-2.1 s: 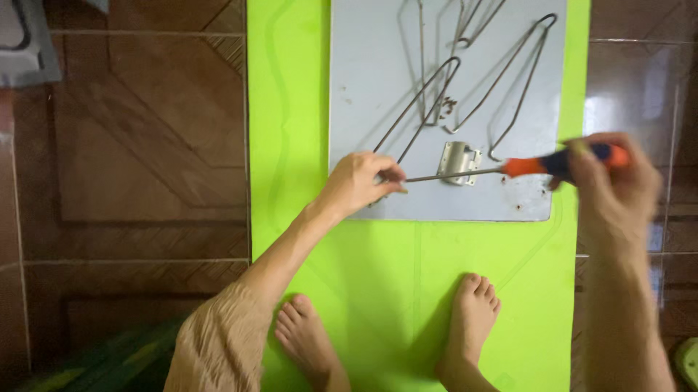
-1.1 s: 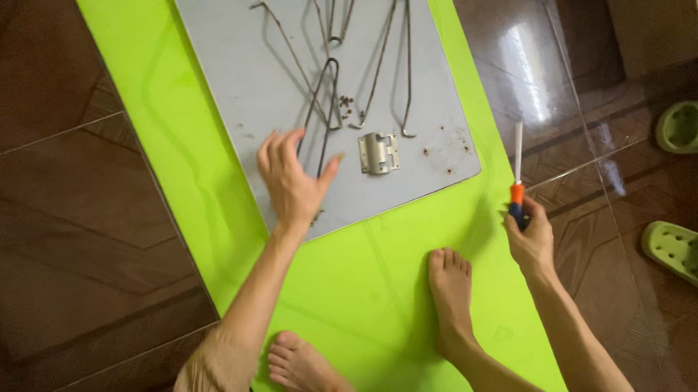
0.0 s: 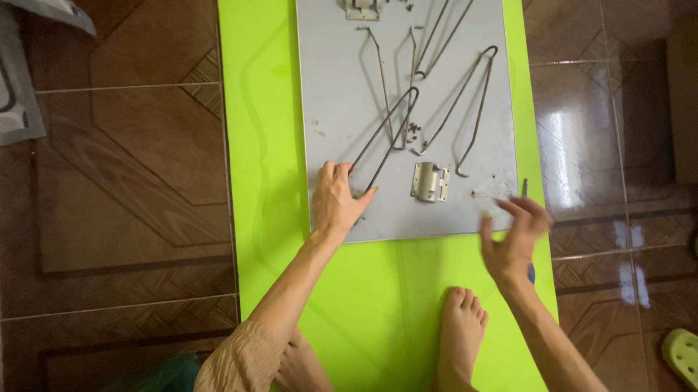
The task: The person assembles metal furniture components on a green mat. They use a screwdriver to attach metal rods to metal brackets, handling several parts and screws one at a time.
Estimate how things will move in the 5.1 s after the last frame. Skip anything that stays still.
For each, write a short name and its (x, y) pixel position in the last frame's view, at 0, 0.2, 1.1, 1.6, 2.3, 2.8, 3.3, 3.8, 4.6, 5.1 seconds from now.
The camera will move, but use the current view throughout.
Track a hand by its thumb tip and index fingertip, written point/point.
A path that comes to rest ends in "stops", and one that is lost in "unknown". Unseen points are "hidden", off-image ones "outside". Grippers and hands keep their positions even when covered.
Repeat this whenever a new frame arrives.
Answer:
metal hinge bracket: (356, 196) (352, 198) (359, 193) (362, 190) (359, 193) (376, 189) (366, 182) (354, 176) (362, 190) (360, 191)
dark hairpin wire leg: (388, 136) (390, 140) (448, 157) (447, 172) (453, 163) (405, 190) (427, 256) (384, 218) (394, 215) (388, 214)
left hand: (372, 190)/(351, 168) (370, 196)/(352, 165) (323, 151)/(383, 165) (322, 148)/(377, 163) (327, 147)/(373, 166) (337, 148)/(366, 173) (333, 159)/(372, 147) (318, 153)/(349, 145) (317, 158)/(358, 154) (313, 152)/(357, 152)
right hand: (486, 218)/(502, 203) (414, 197)/(418, 170) (385, 183)/(382, 153) (385, 165)/(392, 163) (377, 164)/(391, 173) (385, 166)/(390, 184) (370, 165)/(367, 208) (371, 229)/(359, 193) (382, 221)/(403, 223) (366, 228)/(391, 228)

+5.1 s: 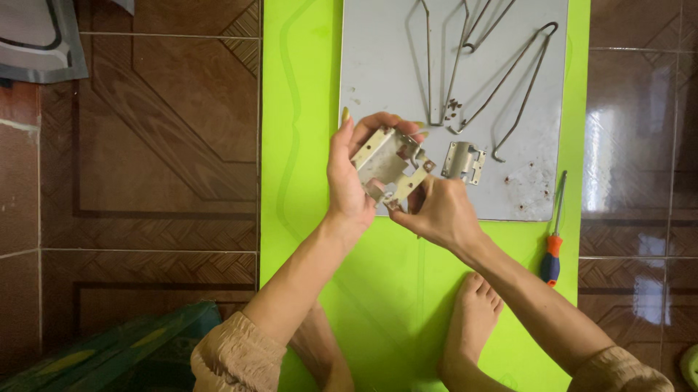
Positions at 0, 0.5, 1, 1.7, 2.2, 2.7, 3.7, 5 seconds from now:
metal hinge bracket: (392, 168) (399, 168) (397, 162) (387, 154) (384, 156) (374, 159) (372, 169) (391, 97)
dark hairpin wire leg: (417, 196) (437, 242) (494, 191) (464, 183) (495, 183) (487, 177) (496, 171) (539, 134)
left hand: (347, 120)/(394, 124) (359, 110)/(411, 125) (390, 133)/(402, 124) (369, 133)/(393, 123) (354, 128)/(384, 122) (340, 129)/(375, 125) (339, 147)/(368, 135) (414, 98)/(388, 89)
right hand: (390, 208)/(416, 211) (441, 191)/(381, 227) (416, 178)/(440, 161) (411, 158)/(419, 147) (415, 140)/(429, 156) (399, 149)/(419, 159) (396, 146)/(418, 169) (528, 141)/(546, 120)

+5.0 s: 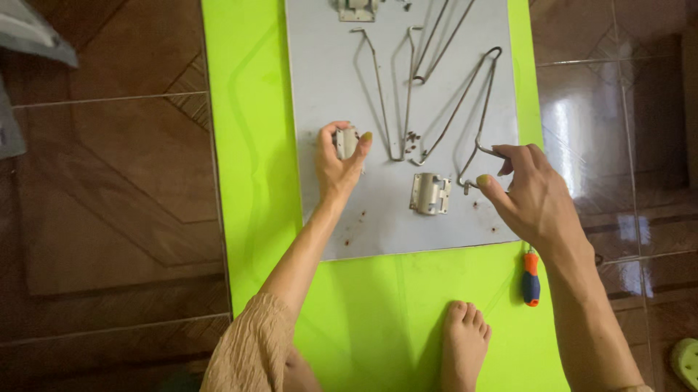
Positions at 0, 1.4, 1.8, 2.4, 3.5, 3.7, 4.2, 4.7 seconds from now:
orange and blue screwdriver: (530, 265) (530, 265) (530, 265) (530, 265) (530, 265) (530, 265) (530, 265) (546, 261)
grey tabletop board: (406, 122) (406, 122) (394, 101) (400, 108) (410, 127) (407, 125) (408, 127) (388, 126)
metal hinge bracket: (347, 144) (461, 171) stops
dark hairpin wire leg: (496, 169) (429, 103) stops
left hand: (371, 138)/(346, 128) (323, 177)/(288, 159) (298, 140)/(290, 158) (286, 146)/(302, 165) (463, 246)/(468, 245) (465, 245)/(470, 243) (458, 230)/(477, 243) (457, 222)/(473, 226)
right hand: (486, 177)/(501, 152) (438, 88)/(448, 65) (527, 113)/(519, 132) (538, 106)/(530, 129) outside/(461, 9) outside/(454, 11) (447, 19)/(458, 6) (524, 257)/(554, 255)

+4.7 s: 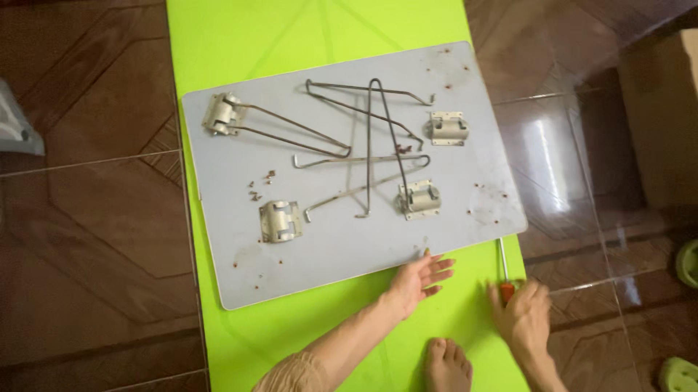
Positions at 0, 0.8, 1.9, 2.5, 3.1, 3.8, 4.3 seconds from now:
orange and blue screwdriver: (507, 287) (439, 336) (341, 367) stops
grey tabletop board: (351, 169) (342, 178) (311, 198) stops
dark hairpin wire leg: (381, 147) (381, 147) (381, 147) (382, 185) (360, 223) (384, 209) (399, 203)
metal hinge bracket: (280, 221) (280, 221) (293, 229) (304, 221) (315, 224) (312, 217) (316, 234)
left hand: (427, 255)/(443, 257) (419, 256)/(428, 270) (289, 272)/(262, 222) (300, 266)/(265, 217) (303, 272)/(272, 217) (298, 268)/(268, 210) (297, 286)/(277, 225)
right hand: (494, 285)/(522, 281) (439, 334)/(450, 331) (388, 175)/(360, 178) (361, 196)/(350, 156) (326, 263)/(316, 190) (419, 145)/(339, 166) (353, 205)/(362, 205)

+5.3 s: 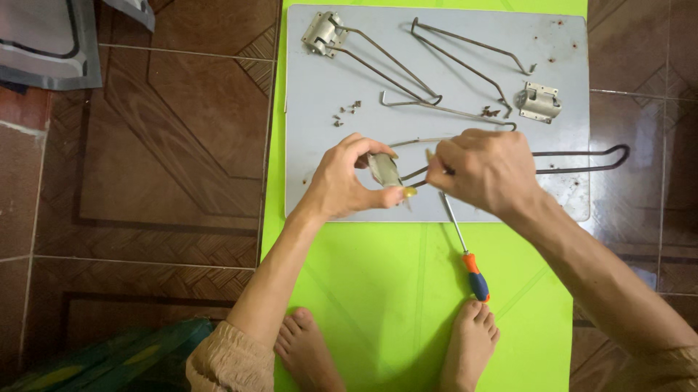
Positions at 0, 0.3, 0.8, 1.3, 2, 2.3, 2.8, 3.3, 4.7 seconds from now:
dark hairpin wire leg: (529, 163) (507, 180) (460, 230) (437, 242) (431, 248) (442, 258) (417, 220) (419, 221) (440, 264)
metal hinge bracket: (386, 171) (405, 178) (411, 176) (396, 176) (392, 174) (389, 174) (395, 175) (394, 176) (394, 183)
left hand: (397, 193)/(391, 158) (412, 169)/(395, 175) (374, 144)/(408, 154) (358, 141)/(406, 138) (354, 138)/(397, 141) (331, 136)/(396, 141) (340, 138)/(407, 140) (332, 140)/(411, 142) (366, 143)/(414, 149)
right hand: (436, 155)/(454, 166) (423, 166)/(435, 172) (418, 181)/(420, 208) (409, 168)/(400, 201) (390, 216)/(409, 198) (399, 219)/(409, 214) (400, 222)/(414, 217) (404, 220)/(419, 215) (396, 232)/(410, 231)

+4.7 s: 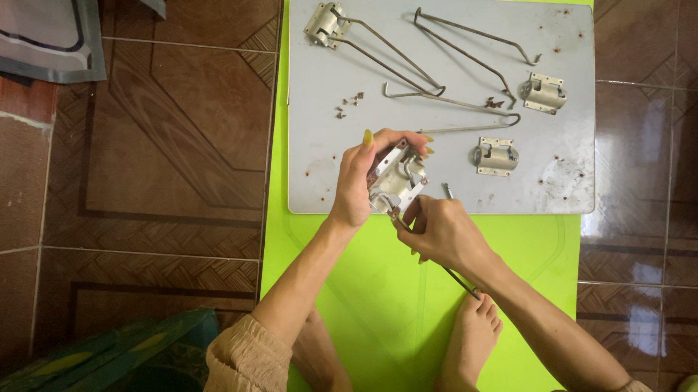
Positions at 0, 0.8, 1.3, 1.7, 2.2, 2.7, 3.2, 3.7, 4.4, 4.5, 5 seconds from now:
dark hairpin wire leg: (442, 259) (444, 238) (464, 150) (482, 188) (406, 173) (391, 152) (393, 150) (395, 147) (389, 141) (388, 139) (387, 134)
metal hinge bracket: (396, 179) (383, 173) (422, 133) (410, 180) (331, 222) (328, 188) (328, 181) stops
thin grey hairpin wire leg: (453, 115) (453, 115) (453, 115) (450, 110) (442, 89) stops
left hand: (368, 138)/(417, 144) (369, 146)/(401, 139) (404, 158)/(389, 144) (404, 131)/(394, 128) (340, 114)/(337, 107) (303, 183)/(284, 169) (336, 183)/(281, 168) (333, 184)/(277, 162) (326, 208)/(301, 165) (324, 207)/(301, 166) (325, 201)/(299, 163)
right hand: (398, 228)/(412, 226) (432, 187)/(395, 220) (469, 160)/(471, 156) (456, 206)/(462, 166) (373, 222)/(356, 185) (370, 188)/(355, 156) (371, 183)/(353, 150) (369, 179)/(352, 146) (370, 178)/(349, 148) stops

